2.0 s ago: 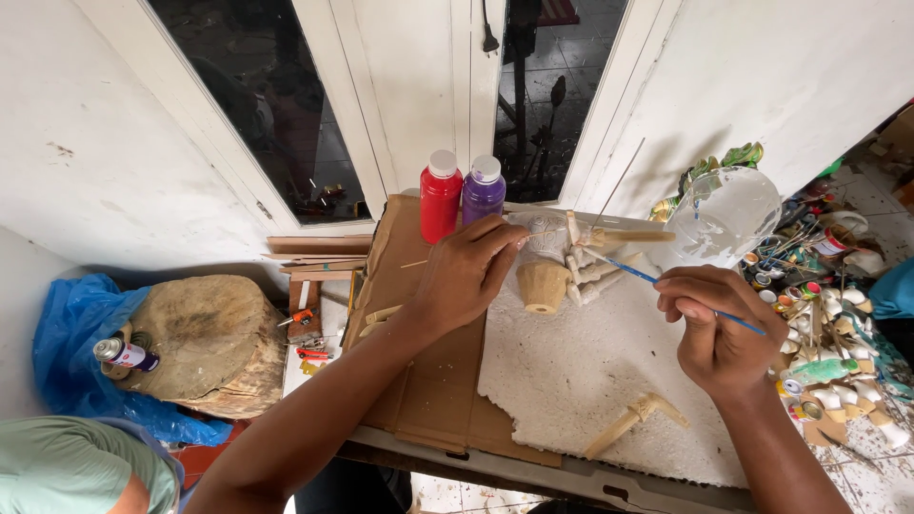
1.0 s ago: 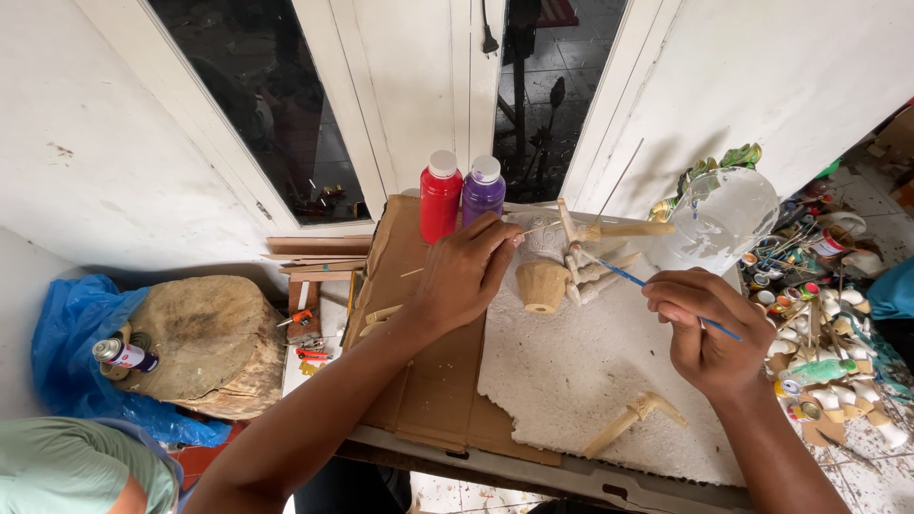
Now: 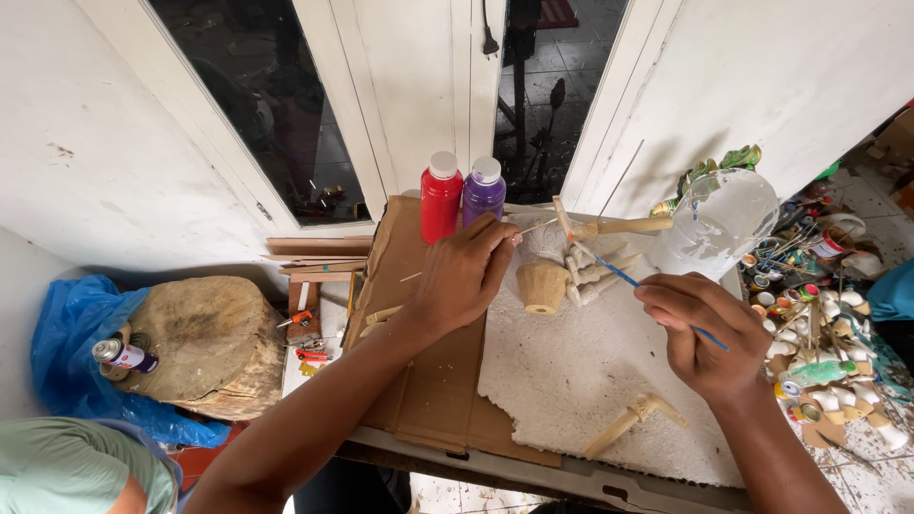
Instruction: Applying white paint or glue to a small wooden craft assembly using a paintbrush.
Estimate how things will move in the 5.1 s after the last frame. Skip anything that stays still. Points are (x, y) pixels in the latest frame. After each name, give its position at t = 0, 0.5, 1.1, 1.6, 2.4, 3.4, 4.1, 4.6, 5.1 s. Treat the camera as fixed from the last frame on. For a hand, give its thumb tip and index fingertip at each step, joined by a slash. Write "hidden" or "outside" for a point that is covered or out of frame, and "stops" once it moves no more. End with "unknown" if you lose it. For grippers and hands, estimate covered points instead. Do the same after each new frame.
blue-handled paintbrush: (647, 291) (641, 283) (654, 286) (662, 291) (661, 288) (665, 295) (684, 285) stops
carved wooden limb on a skewer: (591, 227) (594, 231) (598, 234) (601, 240) (601, 240) (603, 243) stops
left hand: (509, 239)/(515, 234) (509, 242)/(518, 234) (513, 244)/(522, 238) (518, 247)/(524, 247) (518, 247)/(524, 244) (520, 250)/(526, 250) stops
right hand: (673, 300)/(644, 297) (667, 294)/(642, 290) (686, 294)/(653, 287) (686, 307)/(656, 291) (688, 300)/(655, 288) (690, 306)/(660, 292) (715, 293)/(686, 281) (710, 301)/(680, 290) (710, 299)/(677, 290)

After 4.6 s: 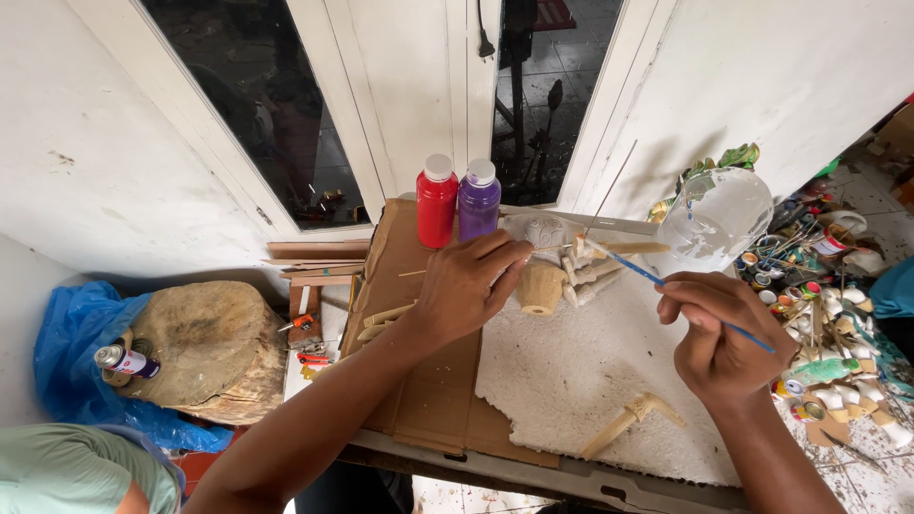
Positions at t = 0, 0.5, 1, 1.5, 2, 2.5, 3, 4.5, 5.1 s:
blue-handled paintbrush: (674, 290) (672, 288) (678, 295) (676, 290) (679, 285) (673, 291) (689, 285) stops
carved wooden limb on a skewer: (600, 250) (600, 248) (601, 248) (599, 250) (601, 253) (601, 252) (601, 253) (594, 216) (594, 215)

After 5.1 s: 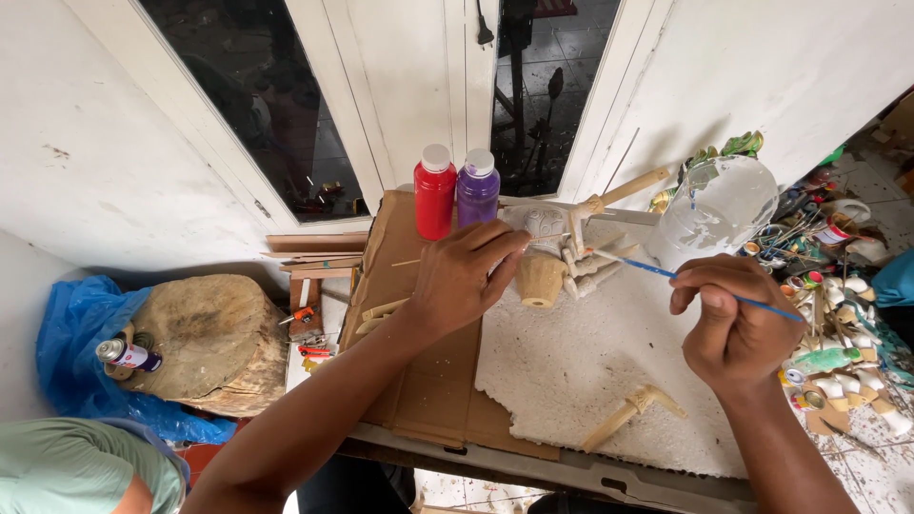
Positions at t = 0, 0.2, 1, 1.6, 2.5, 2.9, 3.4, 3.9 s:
blue-handled paintbrush: (691, 281) (684, 288) (688, 274) (688, 275) (699, 271) (700, 275) (693, 263) (695, 270)
right hand: (718, 284)/(686, 277) (709, 291)/(676, 285) (718, 277)/(681, 274) (714, 284)/(677, 273) (730, 269)/(698, 271) (734, 274)/(699, 276) (730, 269)/(693, 262) (727, 268)/(696, 271)

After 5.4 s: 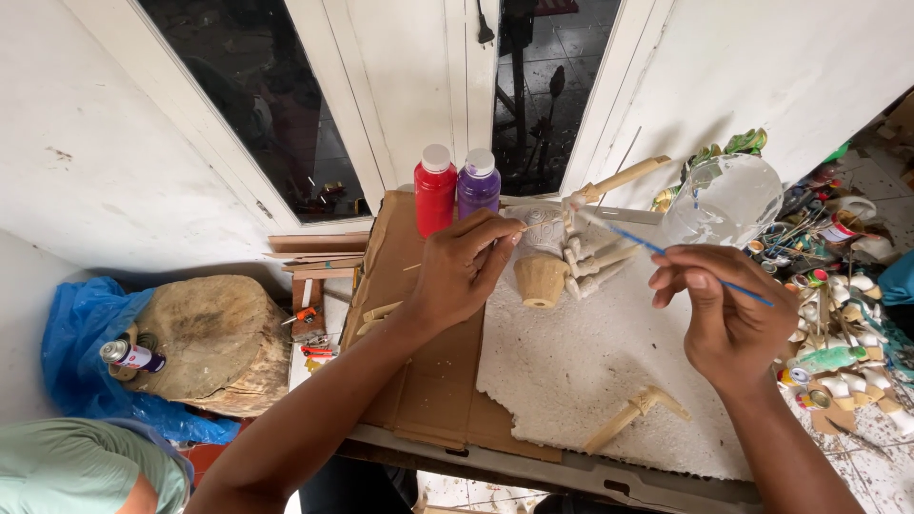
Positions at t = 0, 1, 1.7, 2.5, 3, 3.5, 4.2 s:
blue-handled paintbrush: (671, 257) (661, 261) (657, 263) (802, 235) (769, 216) (794, 216) (662, 297)
carved wooden limb on a skewer: (590, 193) (587, 209) (588, 213) (582, 203) (585, 192) (577, 168) (584, 216)
left hand: (510, 236)/(522, 228) (511, 234)/(520, 227) (506, 236)/(515, 226) (500, 229)/(507, 221) (500, 234)/(504, 238) (512, 236)/(519, 228) (517, 255)/(515, 247)
right hand: (695, 265)/(668, 252) (687, 280)/(662, 260) (678, 277)/(655, 264) (845, 246)/(781, 282) (782, 196)/(787, 225) (799, 205)/(798, 218) (680, 325)/(662, 296)

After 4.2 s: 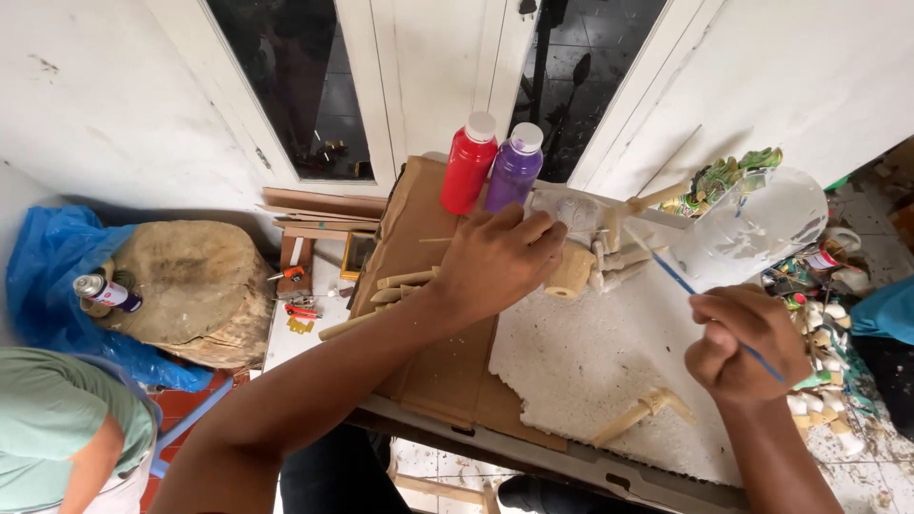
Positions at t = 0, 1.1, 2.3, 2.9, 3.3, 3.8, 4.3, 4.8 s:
blue-handled paintbrush: (700, 300) (670, 304) (682, 303) (685, 308) (687, 305) (667, 308) (675, 307) (674, 304)
carved wooden limb on a skewer: (630, 207) (648, 215) (645, 211) (645, 211) (635, 238) (640, 239) (644, 236) (646, 233)
right hand: (719, 330)/(697, 298) (679, 314)/(664, 302) (688, 325)/(676, 301) (695, 327)/(678, 305) (697, 327)/(681, 307) (668, 328)/(659, 309) (676, 329)/(667, 306) (675, 322)/(668, 308)

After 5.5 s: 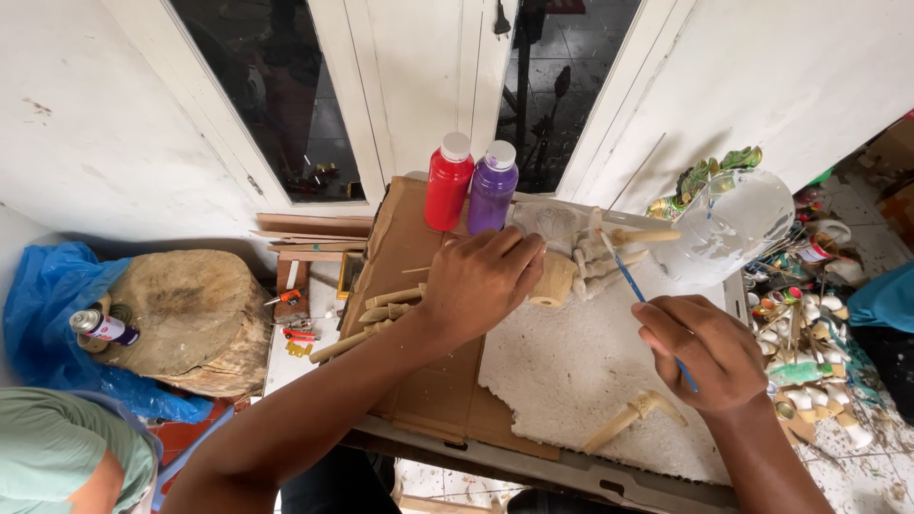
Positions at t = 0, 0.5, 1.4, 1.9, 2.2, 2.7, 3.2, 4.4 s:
blue-handled paintbrush: (647, 307) (643, 303) (642, 309) (643, 311) (649, 307) (658, 307) (680, 315) (675, 307)
carved wooden limb on a skewer: (617, 237) (616, 236) (612, 233) (616, 233) (615, 236) (616, 234) (610, 215) (631, 237)
right hand: (649, 330)/(644, 312) (649, 324)/(640, 305) (644, 328)/(634, 310) (646, 332)/(636, 312) (650, 329)/(641, 307) (663, 330)/(651, 305) (691, 340)/(677, 314) (683, 332)/(673, 305)

